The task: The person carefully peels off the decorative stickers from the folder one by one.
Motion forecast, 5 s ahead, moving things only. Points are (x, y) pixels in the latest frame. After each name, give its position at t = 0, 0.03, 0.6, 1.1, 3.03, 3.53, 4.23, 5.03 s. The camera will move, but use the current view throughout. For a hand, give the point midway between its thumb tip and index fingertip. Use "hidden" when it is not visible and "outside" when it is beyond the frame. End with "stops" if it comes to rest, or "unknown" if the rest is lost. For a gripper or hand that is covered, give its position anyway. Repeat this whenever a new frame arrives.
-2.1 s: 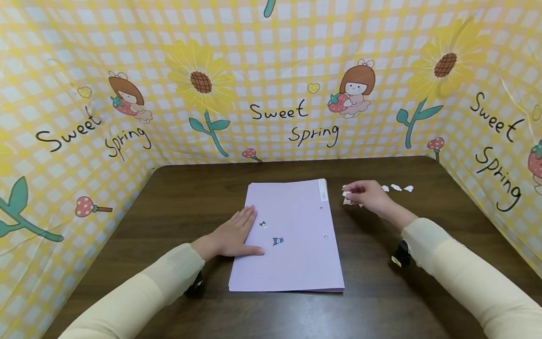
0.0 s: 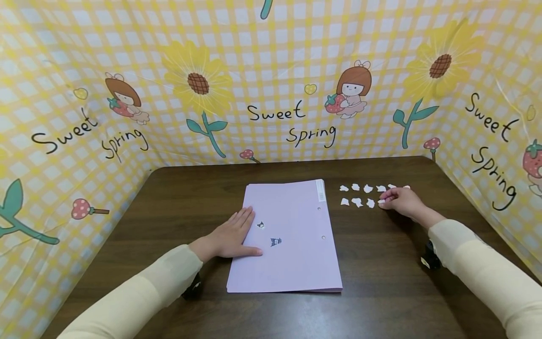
right hand: (369, 202) (369, 202) (368, 203) (368, 204) (349, 194) (320, 197) (282, 218) (266, 239)

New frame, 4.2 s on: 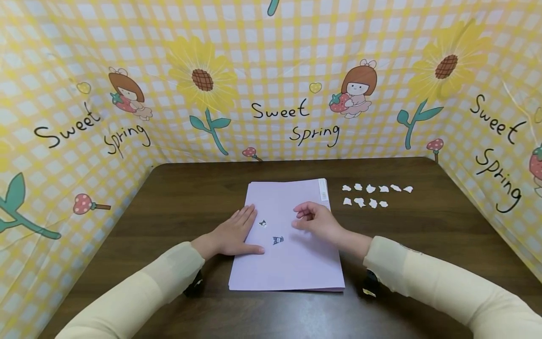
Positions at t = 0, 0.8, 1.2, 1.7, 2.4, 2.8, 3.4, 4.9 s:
right hand: (285, 217) (269, 238) (267, 240) (267, 241) (267, 242) (267, 242) (267, 242) (269, 238)

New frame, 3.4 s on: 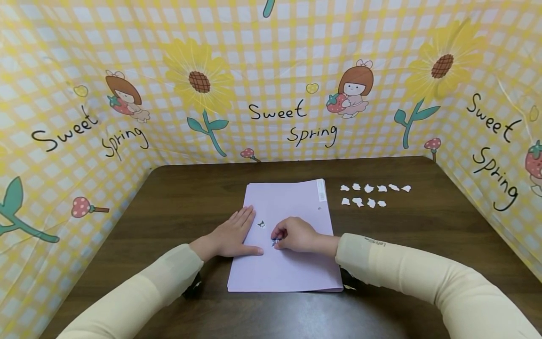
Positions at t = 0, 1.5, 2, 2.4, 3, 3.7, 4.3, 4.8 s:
dark purple cartoon sticker: (276, 242) (275, 242) (285, 232) (295, 218) (308, 215) (335, 200) (368, 193) (390, 195)
right hand: (265, 243) (268, 239) (276, 230) (289, 219) (301, 215) (327, 202) (360, 193) (380, 195)

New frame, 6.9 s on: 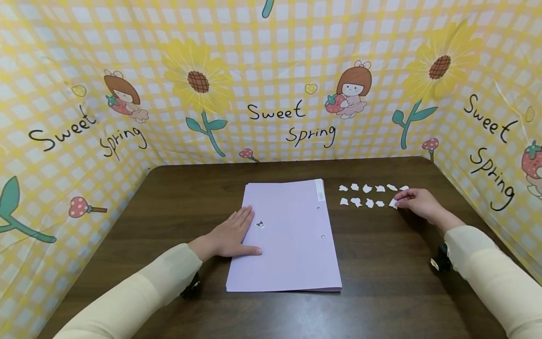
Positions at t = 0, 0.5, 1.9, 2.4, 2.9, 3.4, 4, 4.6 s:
right hand: (384, 201) (383, 200) (309, 189) (273, 200) (254, 215) (253, 222) stops

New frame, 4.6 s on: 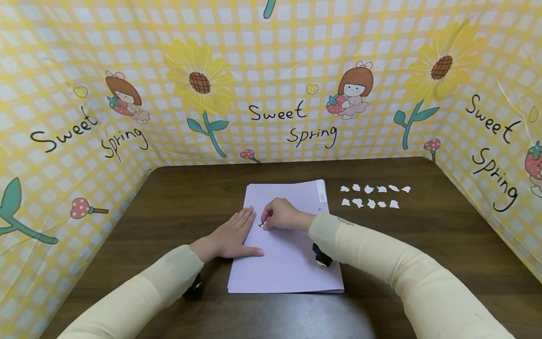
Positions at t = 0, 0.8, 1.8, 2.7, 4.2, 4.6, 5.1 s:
black and white cartoon sticker: (262, 225) (262, 225) (261, 225) (275, 214) (348, 192) (371, 190) (397, 193)
right hand: (255, 224) (254, 223) (255, 224) (271, 212) (340, 191) (363, 188) (386, 190)

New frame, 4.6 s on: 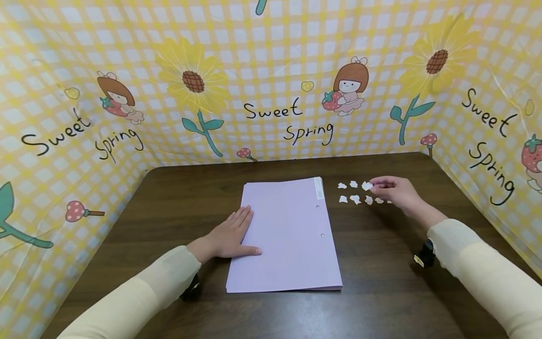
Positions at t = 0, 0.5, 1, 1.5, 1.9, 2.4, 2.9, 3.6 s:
black and white cartoon sticker: (368, 186) (395, 189) (405, 194) (405, 198) stops
right hand: (360, 185) (384, 187) (393, 192) (394, 197) stops

